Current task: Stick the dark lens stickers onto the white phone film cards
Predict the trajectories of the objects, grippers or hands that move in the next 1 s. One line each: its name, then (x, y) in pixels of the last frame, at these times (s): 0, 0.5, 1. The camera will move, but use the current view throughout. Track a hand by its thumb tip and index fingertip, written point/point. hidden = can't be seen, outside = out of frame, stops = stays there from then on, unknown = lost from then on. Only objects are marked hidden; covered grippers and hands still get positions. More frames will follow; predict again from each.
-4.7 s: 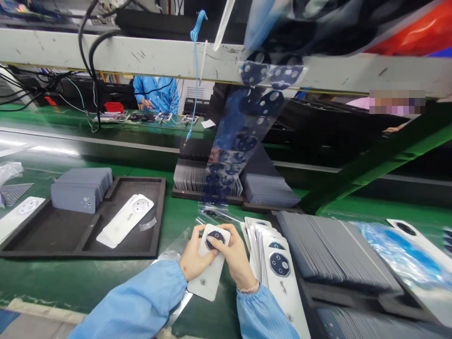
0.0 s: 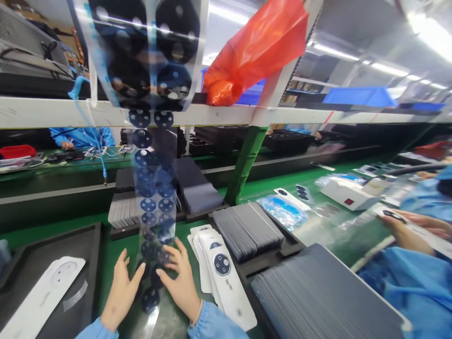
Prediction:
clear strip of dark lens stickers: (155, 202) (153, 196) (153, 192)
left hand: (143, 259)/(126, 248) (137, 264)/(131, 261) (136, 266)/(131, 259)
right hand: (161, 269)/(164, 245) (165, 261)/(162, 247) (286, 265)/(283, 247)

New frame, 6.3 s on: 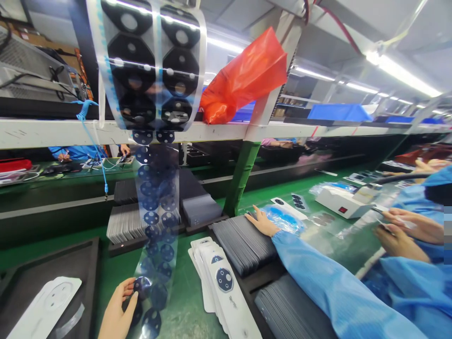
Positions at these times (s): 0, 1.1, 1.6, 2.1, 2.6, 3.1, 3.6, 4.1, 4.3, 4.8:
white phone film card: (44, 311) outside (32, 322) (103, 328) (107, 325) (109, 319) (139, 332) (148, 320) stops
clear strip of dark lens stickers: (158, 212) (165, 217) (164, 210) (163, 203) (158, 207) (155, 195) stops
round dark lens sticker: hidden hidden hidden (143, 326) (145, 337) (152, 333) (149, 289) stops
left hand: (137, 289)/(134, 281) (78, 294)/(65, 283) (72, 292)/(38, 293) (121, 286)/(137, 289) (127, 285)/(139, 290) (130, 287)/(124, 289) (154, 300)/(146, 298) (155, 303)/(151, 290) stops

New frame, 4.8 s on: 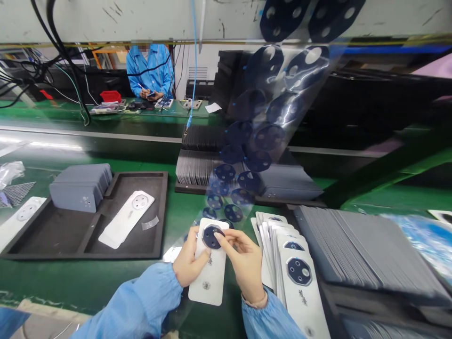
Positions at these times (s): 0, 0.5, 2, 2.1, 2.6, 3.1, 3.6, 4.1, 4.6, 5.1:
white phone film card: (210, 262) (209, 261) (208, 265) (213, 266) (222, 253) (301, 269) stops
white phone film card: (127, 219) (127, 219) (127, 219) (127, 219) (127, 219) (127, 217) (127, 206) (159, 257) (163, 259) (166, 259)
clear strip of dark lens stickers: (258, 132) (258, 132) (258, 132) (258, 132) (258, 132) (258, 132) (252, 150) (259, 141) (259, 155) (249, 151)
round dark lens sticker: (213, 236) (212, 236) (213, 239) (218, 241) (216, 231) (294, 242) stops
round dark lens sticker: hidden hidden hidden hidden hidden hidden hidden (213, 241) (198, 245) (192, 246)
left hand: (213, 247)/(209, 232) (211, 247)/(208, 232) (213, 248)/(210, 237) (214, 250)/(212, 239) (203, 239)/(200, 228) (141, 207)/(120, 201) (140, 201)/(113, 193) (169, 243)/(176, 233) (176, 246)/(188, 236) (178, 241)/(187, 237)
right hand: (217, 236)/(220, 233) (216, 235)/(219, 234) (217, 234)/(225, 227) (222, 232)/(228, 228) (221, 271)/(232, 244) (265, 268)/(283, 246) (209, 239)/(213, 218) (208, 242)/(218, 219) (194, 256)/(183, 247) (194, 261)/(181, 253)

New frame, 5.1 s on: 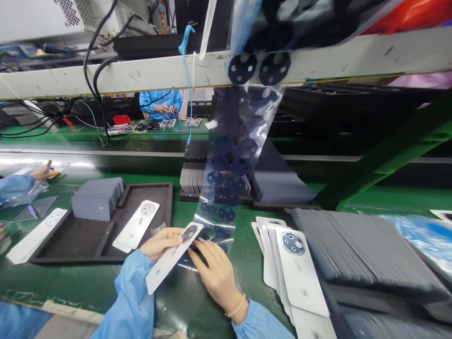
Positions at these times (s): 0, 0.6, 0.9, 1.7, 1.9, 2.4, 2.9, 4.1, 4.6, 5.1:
white phone film card: (174, 257) (194, 244) (206, 255) (206, 257) (206, 257) (205, 257) (206, 258) (206, 259) (242, 272) (305, 278)
clear strip of dark lens stickers: (233, 160) (240, 152) stops
round dark lens sticker: (196, 245) (209, 240) (207, 233) (207, 235) (207, 235) (207, 235) (207, 235) (205, 234) (239, 256) (299, 256)
stack of white phone film cards: (272, 256) (272, 256) (272, 256) (272, 256) (272, 256) (272, 256) (272, 256) (272, 256) (272, 256) (277, 248)
left hand: (184, 239)/(192, 238) (191, 226)/(190, 221) (202, 236)/(204, 229) (202, 238)/(204, 230) (201, 237)/(204, 230) (202, 239)/(204, 232) (201, 240)/(204, 231) (201, 233)/(197, 230) (219, 254)/(220, 242) (210, 243)/(215, 239)
right hand: (199, 258)/(187, 250) (213, 236)/(216, 237) (211, 233)/(214, 234) (211, 234)/(215, 234) (212, 234)/(215, 234) (211, 234)/(215, 234) (211, 234)/(214, 235) (212, 238)/(218, 218) (236, 277)/(259, 250) (280, 283)/(300, 259)

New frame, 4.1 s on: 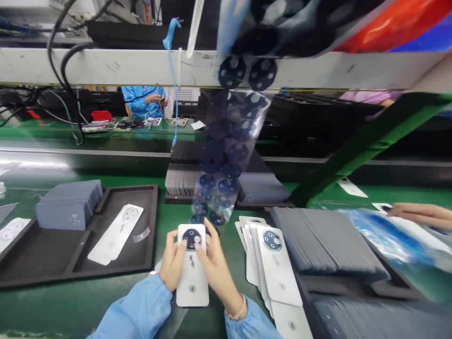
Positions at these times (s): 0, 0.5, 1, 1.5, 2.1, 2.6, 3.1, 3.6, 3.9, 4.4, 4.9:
white phone film card: (192, 266) (228, 275) (283, 274) (275, 267) (265, 239) (272, 267) (263, 232) (268, 249) (268, 248) (273, 254) (273, 254)
clear strip of dark lens stickers: (227, 151) (227, 151) (227, 151) (227, 151) (227, 151) (227, 151) (227, 151) (227, 151) (227, 151) (224, 166) (229, 164)
round dark lens sticker: (191, 239) (225, 259) (278, 254) (273, 248) (264, 220) (269, 245) (262, 210) (266, 228) (266, 230) (268, 233) (268, 233)
stack of white phone film cards: (254, 250) (254, 250) (259, 247) (255, 246) (254, 229) (257, 233) stops
left hand: (187, 239)/(183, 235) (205, 259)/(206, 246) (196, 249)/(201, 243) (197, 254)/(205, 248) (194, 252)/(203, 249) (193, 251)/(202, 249) (191, 249)/(202, 248) (189, 244)/(198, 246) (166, 227)/(169, 226) (135, 225)/(115, 220) (128, 222)/(104, 220)
right hand: (198, 243)/(204, 221) (222, 280)/(243, 251) (262, 281)/(279, 256) (256, 278)/(263, 255) (247, 248)/(258, 227) (289, 309)/(266, 259) (273, 259)/(259, 241) (275, 273)/(262, 257) (264, 264)/(254, 249) (200, 252)/(202, 227) (200, 249)/(202, 229)

